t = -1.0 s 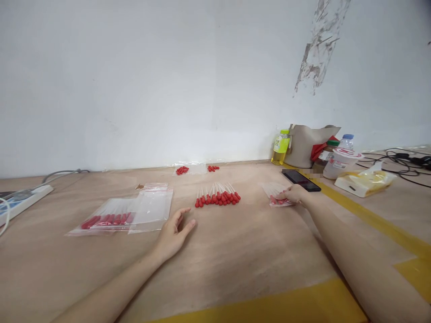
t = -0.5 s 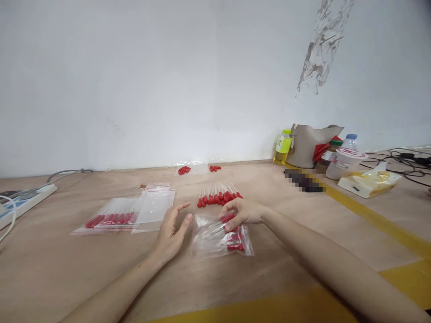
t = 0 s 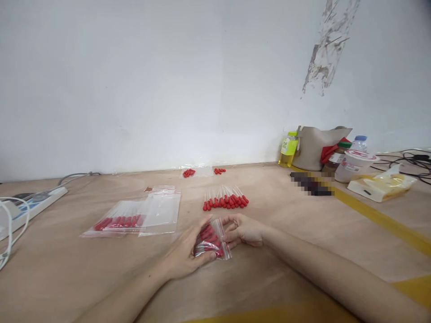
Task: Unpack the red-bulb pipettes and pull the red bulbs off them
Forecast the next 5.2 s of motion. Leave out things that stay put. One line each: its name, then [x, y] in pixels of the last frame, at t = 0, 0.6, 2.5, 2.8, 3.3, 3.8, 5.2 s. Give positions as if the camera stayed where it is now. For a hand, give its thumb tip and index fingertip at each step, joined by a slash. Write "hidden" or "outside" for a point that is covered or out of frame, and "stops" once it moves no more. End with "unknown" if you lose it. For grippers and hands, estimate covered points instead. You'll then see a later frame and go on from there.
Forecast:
clear zip bag with red seal: [210, 240] [207, 252] [200, 244] [201, 247] [203, 240] stops
bunch of red-bulb pipettes: hidden hidden hidden hidden hidden [211, 239] [243, 216]
left hand: [212, 254]/[211, 217] [216, 233]/[227, 228] [207, 217]/[210, 213] [212, 228]/[219, 230] [202, 250]/[206, 226] [205, 249]/[210, 226] [202, 250]/[209, 232]
right hand: [221, 239]/[218, 227] [218, 240]/[228, 221] [227, 240]/[226, 243] [228, 235]/[221, 238] [219, 253]/[216, 237] [218, 246]/[220, 239] [255, 207]/[253, 203]

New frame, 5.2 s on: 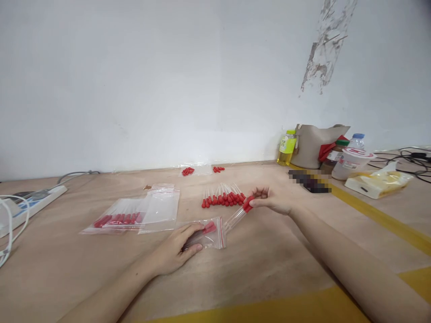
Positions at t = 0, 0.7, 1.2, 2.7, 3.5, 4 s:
bunch of red-bulb pipettes: [240, 213] [212, 198] [211, 199] hidden hidden hidden
bunch of red-bulb pipettes: [206, 230] [206, 230] [206, 230] [209, 231] [222, 226] [239, 186]
left hand: [200, 247]/[207, 228] [208, 196]/[209, 190] [212, 204]/[211, 192] [205, 241]/[210, 221] [200, 245]/[209, 224] [199, 232]/[207, 220]
right hand: [252, 204]/[251, 200] [217, 194]/[212, 193] [216, 194]/[213, 193] [215, 232]/[216, 227] [226, 226]/[227, 220] [250, 185]/[251, 183]

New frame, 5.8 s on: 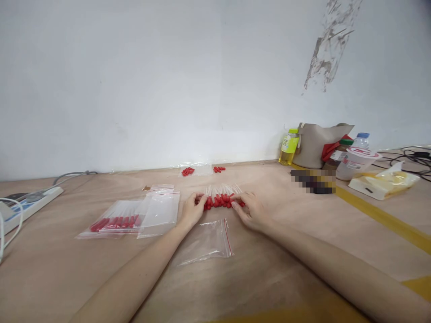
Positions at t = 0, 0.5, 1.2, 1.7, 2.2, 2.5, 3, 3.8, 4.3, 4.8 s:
clear zip bag with red seal: [205, 241] [205, 241] [205, 241] [208, 245] [199, 246] [159, 212] [157, 218] [157, 218] [151, 210] [148, 220]
clear zip bag with red seal: [126, 217] [126, 217] [126, 217] [126, 217] [126, 217] [126, 217] [127, 218] [206, 237] [230, 251] [207, 254]
left hand: [206, 196]/[206, 196] [200, 197]/[201, 197] [197, 197]/[197, 199] [206, 245]/[211, 223] [196, 229]/[189, 232] [146, 204]/[142, 200] [126, 205]/[112, 209] [198, 218]/[198, 216] [178, 222]/[181, 206] [200, 227]/[204, 211]
right hand: [234, 204]/[231, 201] [239, 214]/[236, 210] [230, 229]/[234, 233] [231, 269]/[217, 256] [233, 252]/[219, 243] [234, 242]/[226, 240] [233, 240]/[230, 241] [223, 231]/[220, 222] [234, 236]/[229, 230] [225, 235]/[231, 220]

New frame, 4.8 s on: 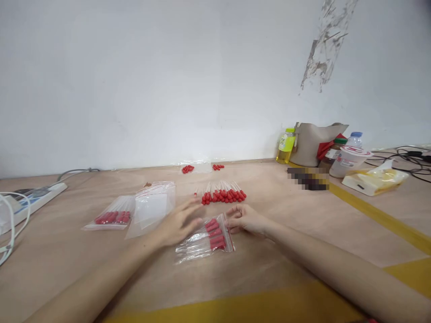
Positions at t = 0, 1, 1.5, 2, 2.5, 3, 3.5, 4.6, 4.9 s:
clear zip bag with red seal: [205, 240] [208, 240] [207, 240] [206, 240] [205, 240] [208, 238] [212, 232] [211, 230] [207, 231]
bunch of red-bulb pipettes: hidden hidden hidden hidden hidden hidden [218, 231] [252, 190] [228, 202]
left hand: [199, 219]/[203, 205] [223, 226]/[229, 229] [222, 226]/[223, 232] [219, 223]/[224, 228] [216, 223]/[219, 229] [213, 220]/[220, 214] [204, 243]/[210, 218] [204, 242]/[210, 220] [216, 204]/[221, 213]
right hand: [222, 226]/[229, 213] [225, 231]/[235, 217] [226, 232]/[231, 223] [229, 231]/[220, 235] [229, 231]/[229, 236] [232, 224]/[224, 228] [225, 245]/[219, 226] [254, 191]/[252, 193] [239, 208]/[232, 202]

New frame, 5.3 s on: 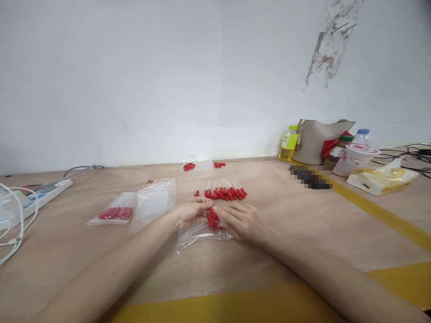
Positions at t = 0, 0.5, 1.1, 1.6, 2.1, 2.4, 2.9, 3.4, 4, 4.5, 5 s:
clear zip bag with red seal: [202, 231] [202, 231] [202, 231] [202, 231] [210, 228] [209, 229] stops
bunch of red-bulb pipettes: [210, 214] [198, 190] [198, 194] [198, 195] [198, 195] [198, 195] [198, 195] [198, 195] [198, 195] hidden hidden
bunch of red-bulb pipettes: [213, 225] [213, 225] [213, 225] [213, 225] [213, 224] [214, 226] [218, 227] [229, 222] [242, 188] [206, 209] [190, 194]
left hand: [213, 201]/[212, 202] [209, 187]/[204, 185] [205, 191]/[200, 192] [198, 183]/[195, 186] [202, 238]/[210, 217] [203, 240]/[211, 218] unknown
right hand: [224, 223]/[214, 213] [237, 213]/[231, 204] [236, 215]/[234, 216] [235, 218]/[234, 221] [221, 231]/[218, 223] [221, 236]/[219, 225] [222, 241]/[222, 227] [235, 217]/[234, 214] [251, 193]/[246, 188] [227, 228]/[213, 222] [237, 216]/[229, 207]

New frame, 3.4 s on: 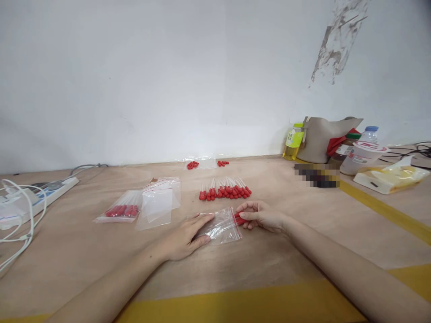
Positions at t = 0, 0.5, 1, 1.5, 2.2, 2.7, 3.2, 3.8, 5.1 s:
clear zip bag with red seal: [220, 228] [218, 229] [218, 229] [218, 229] [218, 229] [218, 229] [218, 229] [214, 232] [157, 200]
bunch of red-bulb pipettes: [235, 220] [248, 186] [212, 207] [194, 192] [195, 192] [196, 193] [197, 193] [203, 194] [197, 194]
left hand: [209, 238]/[216, 216] [214, 214]/[218, 212] [213, 196]/[216, 201] [206, 188]/[198, 192] [190, 185]/[188, 182] [197, 184]/[194, 183] [197, 185]/[196, 186] [200, 196]/[199, 198] [134, 198]/[118, 198]
right hand: [240, 215]/[239, 212] [257, 191]/[252, 186] [233, 226]/[219, 219] [242, 214]/[234, 205] [242, 216]/[235, 208] [242, 216]/[235, 209] [239, 215]/[236, 213] [234, 245]/[221, 228] [234, 236]/[225, 219]

